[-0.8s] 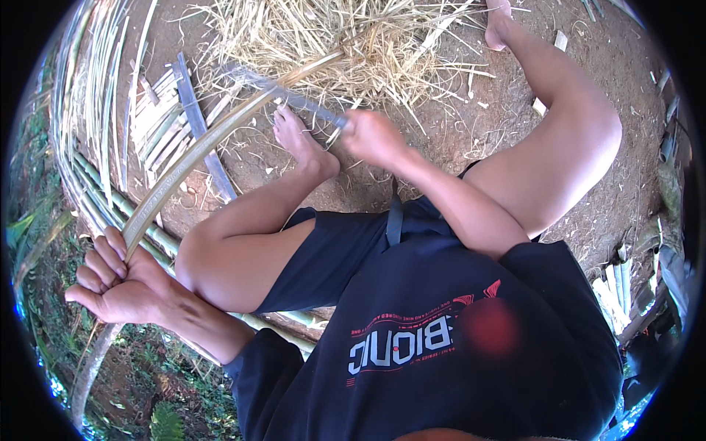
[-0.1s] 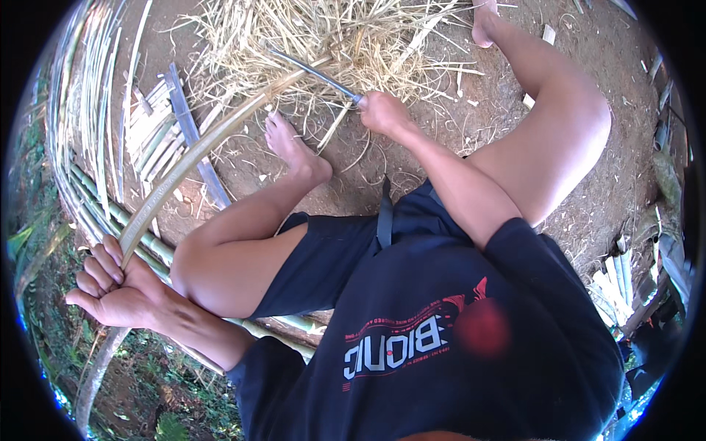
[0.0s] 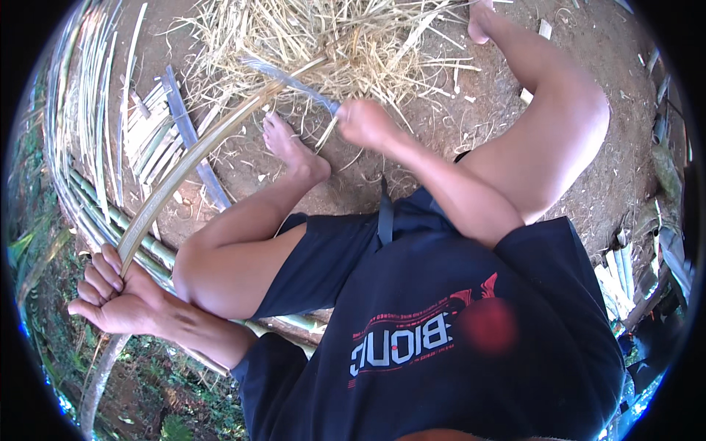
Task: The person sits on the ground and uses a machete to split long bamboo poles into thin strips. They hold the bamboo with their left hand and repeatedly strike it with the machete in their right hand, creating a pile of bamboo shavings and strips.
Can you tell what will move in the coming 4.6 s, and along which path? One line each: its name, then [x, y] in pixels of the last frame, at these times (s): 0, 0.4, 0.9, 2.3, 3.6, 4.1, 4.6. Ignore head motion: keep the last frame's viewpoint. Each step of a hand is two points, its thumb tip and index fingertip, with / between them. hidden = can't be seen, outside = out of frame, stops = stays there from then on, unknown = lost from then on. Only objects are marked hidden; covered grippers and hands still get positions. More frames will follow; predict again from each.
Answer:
left hand: [67, 307]/[104, 312] [71, 310]/[105, 316] [72, 307]/[99, 303] [85, 325]/[104, 315] [91, 338]/[111, 328] [88, 341]/[108, 328] [82, 331]/[104, 318]
right hand: [349, 125]/[350, 128] [348, 133]/[348, 135] [372, 118]/[373, 120] [319, 139]/[321, 139] [321, 142]/[322, 144] [324, 131]/[326, 135] [331, 122]/[330, 123]

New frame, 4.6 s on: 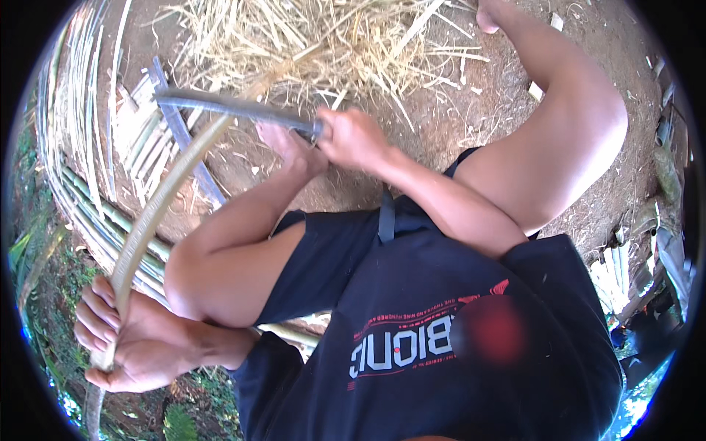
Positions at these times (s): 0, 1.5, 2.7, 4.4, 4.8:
left hand: [88, 361]/[106, 347] [97, 388]/[102, 360] [82, 378]/[111, 359] [77, 345]/[111, 343] [75, 342]/[108, 341]
right hand: [328, 110]/[327, 110] [362, 102]/[363, 103] [329, 106]/[332, 111] [319, 118]/[321, 121] [336, 109]/[333, 108]

